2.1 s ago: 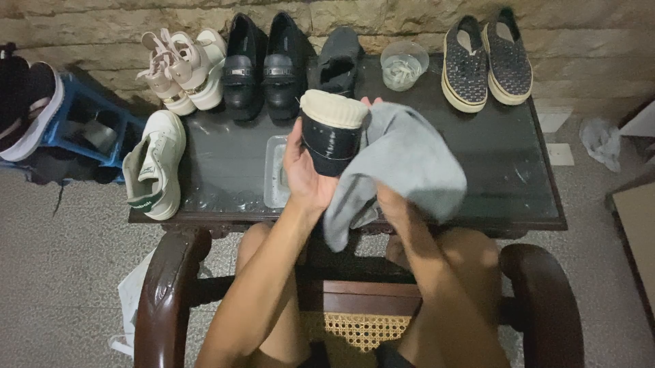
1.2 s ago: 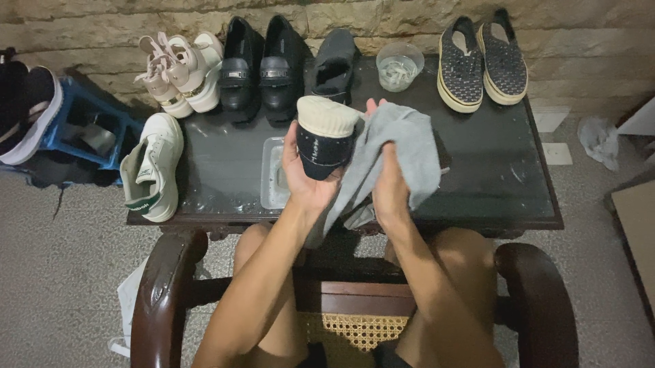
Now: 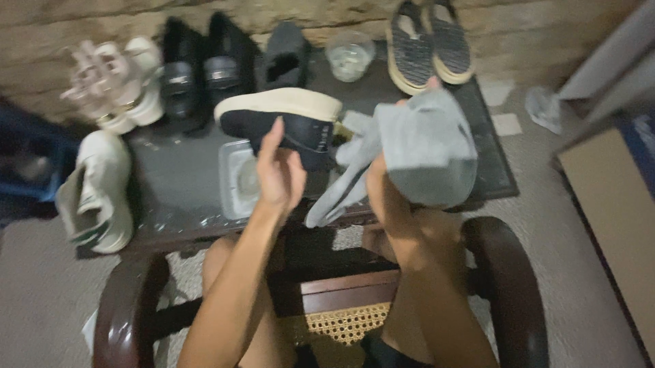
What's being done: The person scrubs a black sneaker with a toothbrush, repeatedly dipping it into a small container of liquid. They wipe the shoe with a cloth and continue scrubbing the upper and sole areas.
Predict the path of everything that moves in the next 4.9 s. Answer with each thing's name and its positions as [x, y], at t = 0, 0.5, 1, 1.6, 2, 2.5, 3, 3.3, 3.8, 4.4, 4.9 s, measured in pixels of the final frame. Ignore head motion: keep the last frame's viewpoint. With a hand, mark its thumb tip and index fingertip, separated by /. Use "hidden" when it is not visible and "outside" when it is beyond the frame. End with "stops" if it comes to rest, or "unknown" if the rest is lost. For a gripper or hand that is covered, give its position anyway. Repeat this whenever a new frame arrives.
black sneaker with white sole: [280, 121] [272, 111] [327, 88] [364, 86] [342, 86] [314, 81] [284, 78] [299, 77] [294, 70] [285, 70] [208, 92]
light grey cloth: [414, 151] [468, 121] [461, 134] stops
toothbrush with red and clear handle: hidden [378, 133] hidden hidden hidden hidden [373, 132] [372, 132] [370, 79] [344, 98] [279, 168]
left hand: [282, 114]/[291, 117] [323, 137]/[315, 146] [345, 163]/[326, 177] [332, 143]/[306, 95] [329, 134]/[309, 88] [321, 128]/[286, 86] [283, 125]/[252, 85] [306, 141]/[266, 91] [310, 133]/[268, 91] [274, 117]/[302, 111] [177, 116]/[199, 94]
right hand: [423, 120]/[451, 98] [473, 108]/[527, 81] [313, 153]/[375, 72] [381, 97]/[391, 74] [372, 98]/[376, 74] [348, 126]/[345, 93] [386, 124]/[380, 118] [385, 132]/[382, 130] [375, 97]/[371, 86] [329, 121]/[332, 89] [285, 168]/[292, 169]

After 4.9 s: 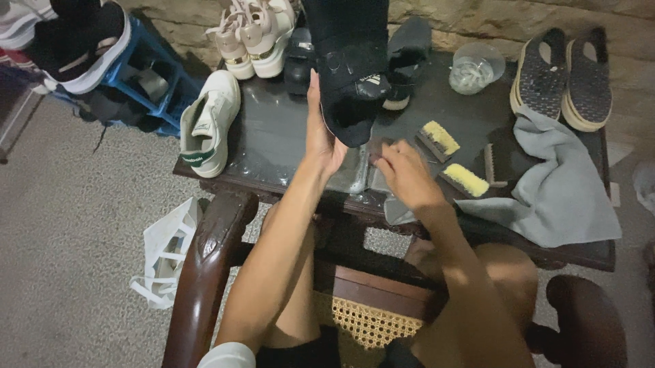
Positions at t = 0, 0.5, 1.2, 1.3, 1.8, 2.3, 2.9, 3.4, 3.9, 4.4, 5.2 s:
black sneaker with white sole: [348, 61] [332, 60] [337, 58] [345, 59] [387, 59] [411, 56] [440, 62] [437, 73] [433, 69] [431, 63] [429, 56]
toothbrush with red and clear handle: [375, 155] [361, 154] [380, 154] [392, 162] [425, 153] [434, 140] [439, 139] [432, 158] [449, 140] [443, 137] [428, 152]
left hand: [315, 74]/[336, 60] [293, 74]/[313, 54] [301, 73]/[328, 53] [309, 72]/[335, 56] [346, 68]/[367, 62] [375, 67]/[382, 66] [403, 79]/[399, 79] [406, 82]/[398, 84] [401, 76]/[394, 83] [398, 75]/[395, 80] [389, 68]/[390, 74]
right hand: [378, 157]/[382, 161] [367, 166]/[367, 169] [392, 161]/[381, 150] [402, 166]/[391, 156] [431, 162]/[421, 146] [442, 150]/[437, 144] [440, 154]/[437, 148] [439, 155]/[435, 150] [450, 151]/[446, 148] [452, 150]/[448, 146] [447, 161]/[437, 158]

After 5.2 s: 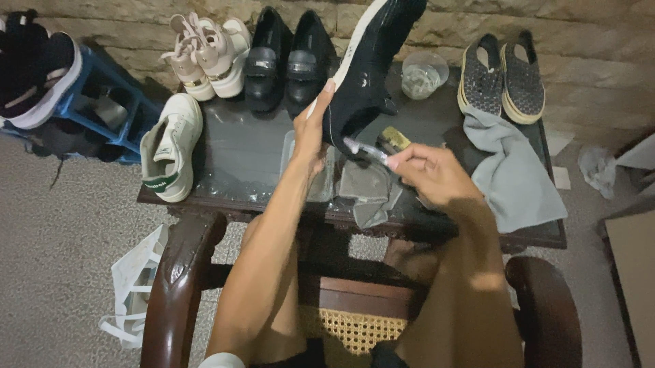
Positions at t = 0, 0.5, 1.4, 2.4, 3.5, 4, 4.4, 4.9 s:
black sneaker with white sole: [368, 72] [297, 70] [280, 75] [344, 86] [360, 89] [358, 83] [361, 82] [364, 86]
toothbrush with red and clear handle: [381, 157] [376, 152] [375, 125] [375, 139] [389, 152] [393, 140] [393, 150] [396, 143]
left hand: [333, 85]/[338, 90] [265, 79]/[286, 66] [258, 90]/[285, 76] [318, 92]/[336, 96] [332, 95]/[338, 101] [331, 86]/[336, 114] [332, 86]/[331, 116] [334, 87]/[338, 115]
right hand: [399, 165]/[390, 162] [387, 160]/[381, 161] [389, 144]/[382, 135] [377, 157]/[374, 143] [388, 153]/[381, 139] [390, 152]/[386, 139] [393, 152]/[391, 142] [395, 155]/[390, 150]

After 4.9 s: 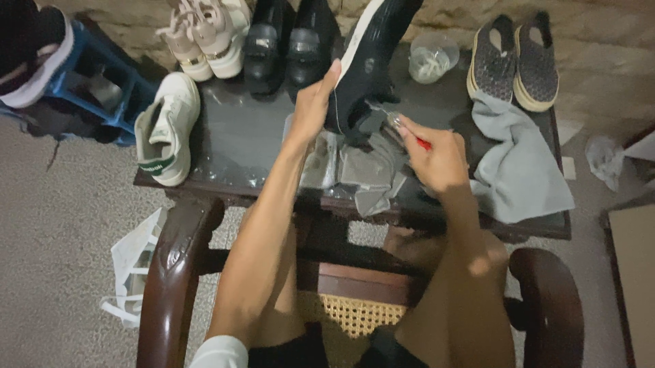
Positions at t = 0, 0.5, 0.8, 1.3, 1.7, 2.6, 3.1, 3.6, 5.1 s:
black sneaker with white sole: [368, 63] [372, 61] [375, 62] [367, 62] [340, 56] [309, 62] [292, 50] [274, 53] [333, 67]
toothbrush with red and clear handle: [400, 126] [391, 128] [383, 143] [396, 135] [398, 108] [350, 152] [386, 107] [339, 142] [342, 149]
left hand: [337, 64]/[340, 94] [339, 64]/[338, 95] [338, 70]/[339, 88] [334, 62]/[330, 92] [309, 55]/[325, 68] [274, 69]/[297, 46] [254, 64]/[278, 39] [240, 77]/[273, 51] [288, 67]/[328, 73]
right hand: [399, 139]/[394, 134] [388, 139]/[382, 127] [392, 136]/[395, 140] [398, 132]/[395, 121] [409, 128]/[404, 116] [358, 159]/[360, 160] [399, 127]/[400, 131] [343, 149]/[342, 151] [346, 156]/[341, 142]

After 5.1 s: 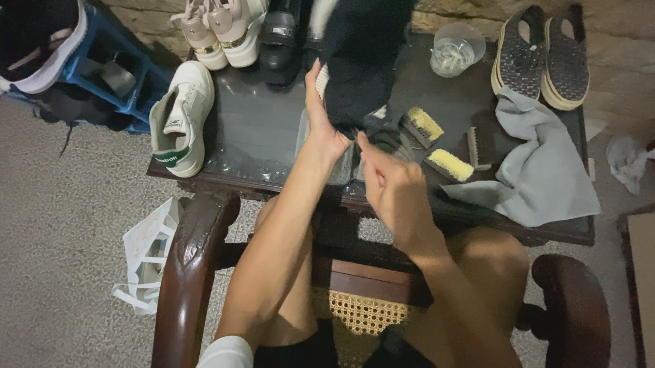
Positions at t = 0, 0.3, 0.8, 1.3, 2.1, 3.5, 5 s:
black sneaker with white sole: [358, 61] [373, 58] [387, 62] [368, 51] [336, 48] [348, 60] [336, 59]
toothbrush with red and clear handle: [366, 148] [375, 151] [407, 136] [395, 142] [375, 146] [411, 113] [388, 135]
left hand: [312, 60]/[352, 67] [331, 68]/[358, 73] [328, 69]/[343, 92] [318, 67]/[340, 76] [301, 72]/[328, 73] [306, 64]/[335, 68] [296, 66]/[328, 63]
right hand: [370, 155]/[365, 141] [378, 156]/[380, 143] [409, 140]/[398, 125] [396, 155]/[386, 139] [387, 156]/[375, 138] [405, 131]/[412, 151] [394, 148]/[386, 132]

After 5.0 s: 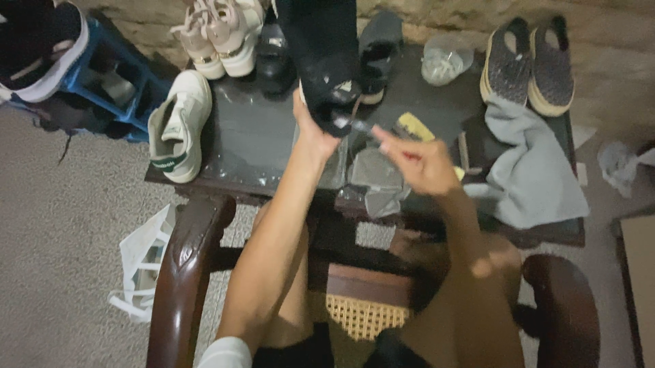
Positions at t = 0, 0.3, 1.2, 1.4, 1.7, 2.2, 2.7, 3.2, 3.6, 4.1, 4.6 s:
black sneaker with white sole: [322, 61] [309, 57] [292, 57] [296, 56] [291, 54] [307, 55] [304, 53] [300, 51] [294, 47] [270, 42] [288, 44]
toothbrush with red and clear handle: [374, 133] [388, 128] [368, 158] [371, 157] [392, 146] [359, 142] [364, 139] [369, 128] [351, 151] [376, 118] [359, 129]
left hand: [284, 69]/[315, 65] [268, 63]/[300, 58] [264, 68]/[293, 60] [270, 69]/[299, 62] [278, 69]/[306, 64] [294, 70]/[323, 67] [294, 70]/[321, 68] [292, 65]/[319, 65] [294, 68]/[321, 68] [288, 60]/[316, 61] [294, 64]/[320, 66]
right hand: [380, 146]/[371, 130] [395, 143]/[387, 124] [377, 165]/[368, 153] [380, 166]/[370, 154] [398, 159]/[391, 144] [373, 151]/[361, 136] [379, 149]/[365, 136] [378, 143]/[365, 129] [370, 158]/[358, 139] [391, 140]/[380, 118] [365, 146]/[356, 127]

